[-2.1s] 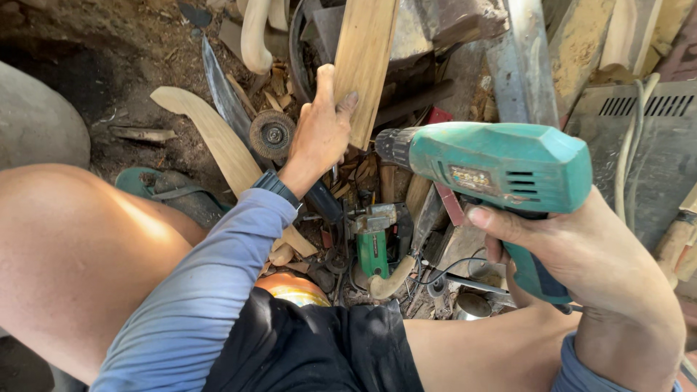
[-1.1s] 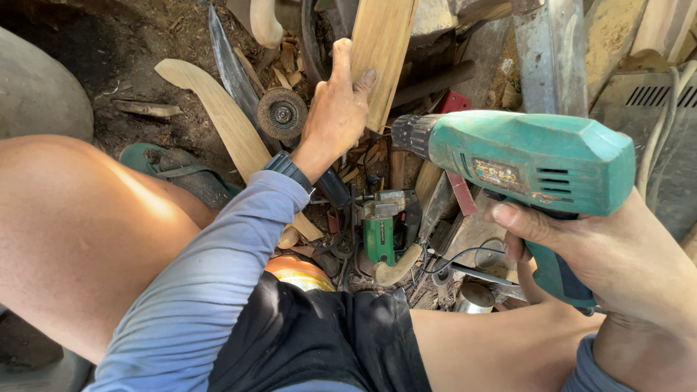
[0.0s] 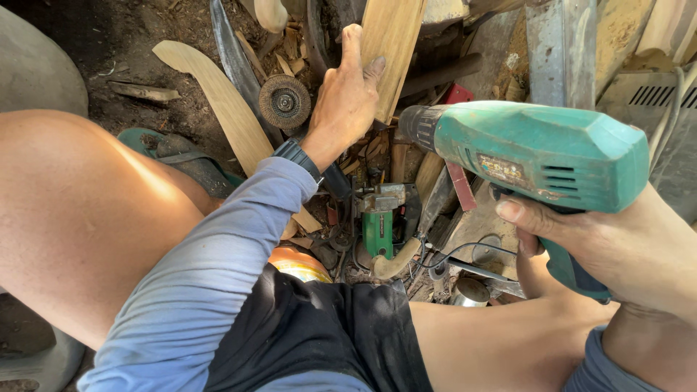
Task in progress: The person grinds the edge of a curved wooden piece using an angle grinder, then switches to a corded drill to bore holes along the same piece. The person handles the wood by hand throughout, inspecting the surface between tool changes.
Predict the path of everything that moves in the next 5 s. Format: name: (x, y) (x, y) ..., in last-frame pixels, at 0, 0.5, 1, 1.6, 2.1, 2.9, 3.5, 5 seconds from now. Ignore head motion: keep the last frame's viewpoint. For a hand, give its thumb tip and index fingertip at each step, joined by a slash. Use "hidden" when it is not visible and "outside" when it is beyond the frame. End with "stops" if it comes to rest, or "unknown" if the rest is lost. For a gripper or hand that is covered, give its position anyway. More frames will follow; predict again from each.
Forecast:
left hand: (383, 58)/(360, 26) (380, 60)/(360, 27) (381, 60)/(359, 25) (378, 62)/(355, 26) (375, 62)/(357, 34) (318, 19)/(359, 51) (382, 63)/(365, 43) (381, 64)/(364, 38)
right hand: (499, 207)/(500, 179) (497, 200)/(496, 171) (492, 199)/(485, 172) (472, 191)/(468, 162) (481, 188)/(478, 163) (613, 87)/(601, 46) (556, 128)/(549, 88) (512, 143)/(502, 106)

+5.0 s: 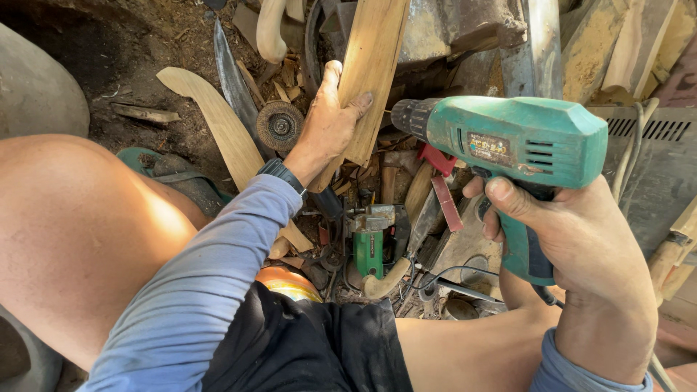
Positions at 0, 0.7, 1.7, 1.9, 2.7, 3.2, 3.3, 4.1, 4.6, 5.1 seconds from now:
left hand: (371, 93)/(356, 67) (367, 82)/(346, 59) (365, 82)/(346, 59) (364, 84)/(346, 62) (366, 81)/(344, 57) (365, 80)/(347, 59) (365, 80)/(347, 58) (359, 79)/(341, 54) (347, 80)/(371, 108) (364, 84)/(361, 78)
right hand: (491, 182)/(483, 145) (484, 178)/(478, 149) (479, 183)/(475, 158) (479, 185)/(473, 160) (471, 181)/(472, 151) (467, 177)/(463, 152) (458, 176)/(455, 149) (576, 149)/(561, 98) (588, 146)/(573, 106) (554, 170)/(547, 134)

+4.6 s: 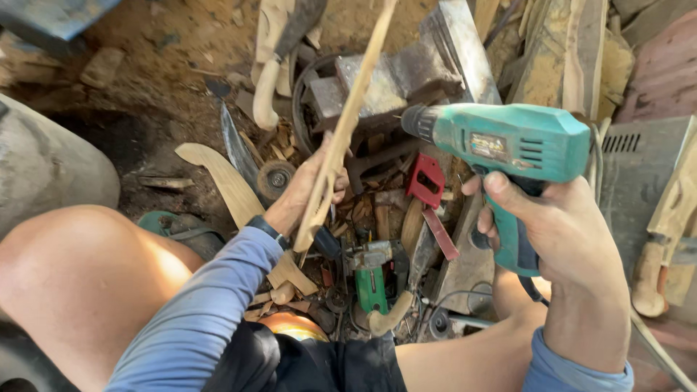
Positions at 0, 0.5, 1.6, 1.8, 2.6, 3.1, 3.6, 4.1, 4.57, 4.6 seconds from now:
left hand: (326, 136)/(347, 157) (341, 138)/(340, 133) (358, 142)/(342, 120) (359, 142)/(341, 118) (357, 137)/(341, 119) (356, 135)/(341, 116) (352, 136)/(337, 120) (351, 135)/(336, 119) (346, 137)/(338, 126) (346, 135)/(337, 127)
right hand: (488, 180)/(480, 153) (472, 199)/(469, 174) (447, 201)/(442, 179) (450, 202)/(447, 179) (439, 198)/(439, 174) (433, 202)/(433, 184) (423, 200)/(422, 172) (433, 203)/(432, 185) (502, 174)/(500, 145) (499, 173)/(497, 144)

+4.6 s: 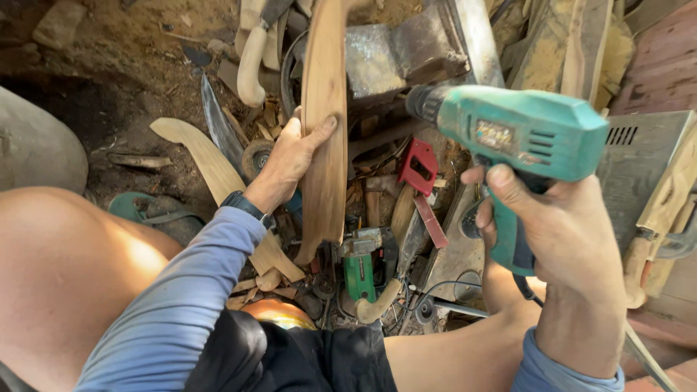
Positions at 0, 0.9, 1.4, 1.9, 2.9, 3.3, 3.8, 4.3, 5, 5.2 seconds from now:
left hand: (327, 124)/(318, 114) (340, 129)/(332, 126) (341, 129)/(333, 127) (342, 130)/(332, 126) (342, 130)/(331, 128) (342, 130)/(331, 128) (342, 130)/(330, 127) (339, 130)/(326, 124) (330, 135)/(322, 139) (340, 127)/(335, 127)
right hand: (490, 168)/(487, 136) (448, 183)/(440, 157) (442, 184)/(438, 159) (439, 184)/(435, 159) (433, 180)/(433, 150) (430, 178)/(432, 144) (421, 178)/(424, 158) (443, 182)/(438, 157) (504, 166)/(494, 133) (481, 172)/(471, 139)

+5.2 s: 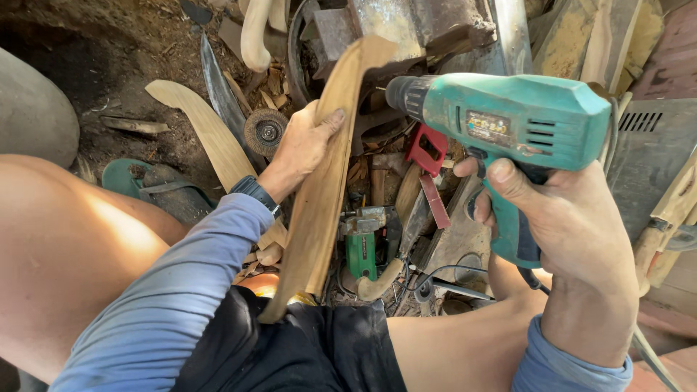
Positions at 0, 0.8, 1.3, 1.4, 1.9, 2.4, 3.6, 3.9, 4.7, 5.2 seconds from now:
right hand: (491, 163)/(483, 126) (475, 159)/(469, 125) (472, 156)/(466, 124) (470, 154)/(463, 123) (466, 154)/(461, 124) (466, 155)/(461, 123) (461, 150)/(456, 130) (457, 151)/(453, 133) (445, 155)/(449, 132) (439, 149)/(438, 133)

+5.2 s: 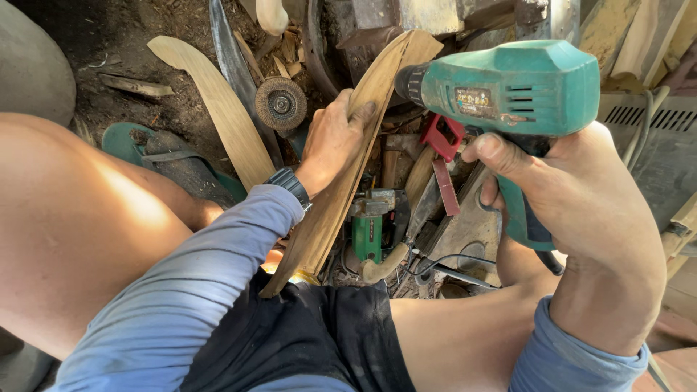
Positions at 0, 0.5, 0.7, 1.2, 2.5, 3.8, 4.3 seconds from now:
left hand: (372, 104)/(357, 101) (367, 95)/(357, 93) (366, 61)/(369, 65) (466, 79)/(432, 61) (351, 113)/(340, 113) (358, 142)/(346, 130) (359, 140)/(347, 132)
right hand: (477, 143)/(475, 125) (684, 76)/(660, 38) outside outside (625, 97)/(624, 40) (542, 65)/(536, 38) (542, 67)/(535, 47)

